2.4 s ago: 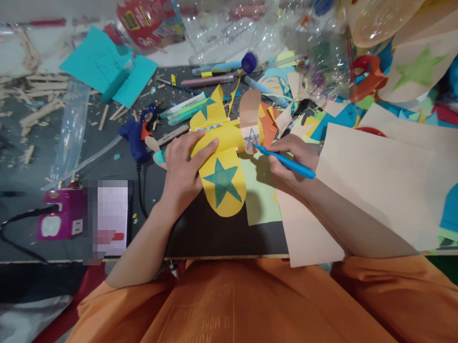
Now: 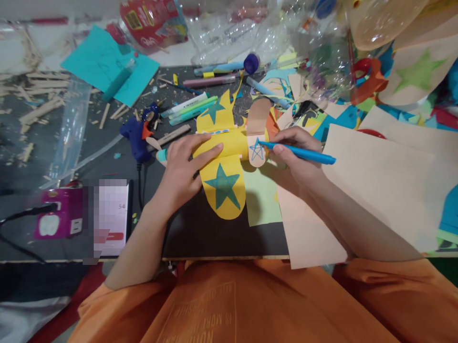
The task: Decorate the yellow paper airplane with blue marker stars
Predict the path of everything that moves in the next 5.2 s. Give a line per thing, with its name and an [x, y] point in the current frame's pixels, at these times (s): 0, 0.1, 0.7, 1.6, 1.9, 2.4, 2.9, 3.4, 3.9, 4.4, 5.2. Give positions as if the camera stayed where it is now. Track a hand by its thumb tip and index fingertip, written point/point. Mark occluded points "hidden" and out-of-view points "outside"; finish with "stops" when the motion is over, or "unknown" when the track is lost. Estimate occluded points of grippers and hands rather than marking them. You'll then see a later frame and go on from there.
blue marker: [299, 152] [300, 152] [298, 152] [295, 160] [295, 160] [294, 159] [292, 159] [294, 160] [292, 161] [290, 163] [288, 165]
right hand: [272, 145]/[271, 149] [271, 146]/[270, 150] [271, 146]/[272, 145] [270, 154]/[273, 151] [268, 154]/[270, 149] [267, 153]/[269, 149] [267, 154]/[268, 149] [267, 154]/[269, 150] [265, 156]/[266, 153] [264, 157]/[264, 153] [264, 158]/[262, 154]

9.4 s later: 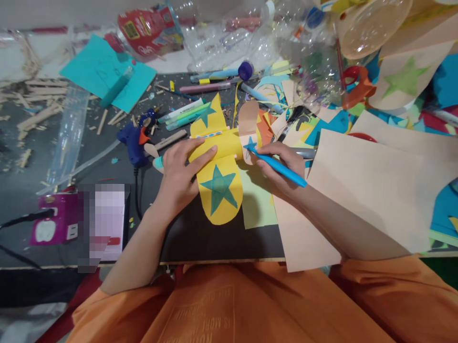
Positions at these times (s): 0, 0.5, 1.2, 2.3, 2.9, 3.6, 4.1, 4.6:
left hand: [209, 166]/[217, 151] [208, 166]/[215, 150] [209, 167]/[217, 151] [206, 170]/[214, 154] [208, 169]/[213, 150] [195, 161]/[207, 149] [197, 160]/[206, 149] [194, 156]/[206, 149]
right hand: [256, 163]/[252, 156] [251, 165]/[247, 157] [261, 159]/[260, 153] [255, 164]/[252, 161] [265, 160]/[263, 156] [267, 162]/[260, 153] [259, 163]/[254, 157] [262, 166]/[255, 164]

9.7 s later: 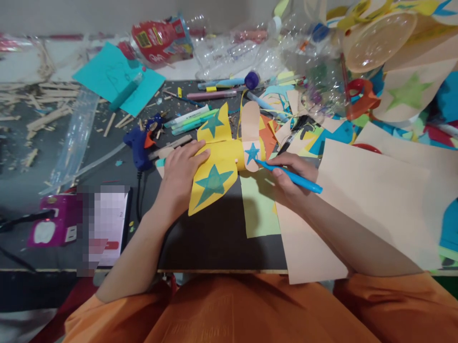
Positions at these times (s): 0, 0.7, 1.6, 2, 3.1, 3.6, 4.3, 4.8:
yellow paper airplane with stars: [218, 155] [218, 155] [218, 154] [218, 153] [222, 156] [222, 156] [221, 155] [227, 153]
blue marker: [290, 176] [293, 178] [292, 176] [297, 180] [289, 177] [293, 178] [306, 171] [297, 162]
left hand: [198, 165]/[211, 154] [199, 165]/[211, 154] [198, 165]/[210, 154] [198, 167]/[211, 153] [204, 167]/[217, 156] [203, 167]/[218, 156] [204, 167]/[218, 157] [212, 174]/[226, 162]
right hand: [271, 168]/[264, 167] [273, 168]/[267, 168] [275, 168]/[268, 169] [281, 171]/[271, 172] [266, 170]/[266, 162] [271, 167]/[270, 162] [290, 159]/[280, 152] [275, 156]/[276, 139]

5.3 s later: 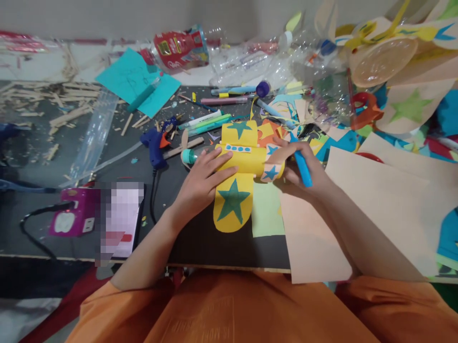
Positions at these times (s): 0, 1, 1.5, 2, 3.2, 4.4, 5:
yellow paper airplane with stars: [239, 160] [243, 153] [255, 122] hidden [253, 103] stops
blue marker: [301, 162] [307, 161] [314, 144] hidden [276, 177] [259, 184] [258, 185]
blue marker cap: hidden hidden hidden [198, 158] [231, 187] [238, 184] [238, 186]
left hand: [224, 177]/[237, 170] [221, 174]/[233, 165] [206, 170]/[216, 156] [198, 167]/[202, 153] [248, 182]/[250, 183] [240, 183]/[245, 185] [244, 187]/[249, 187]
right hand: [275, 172]/[283, 156] [277, 179]/[295, 158] [279, 158]/[301, 139] unknown

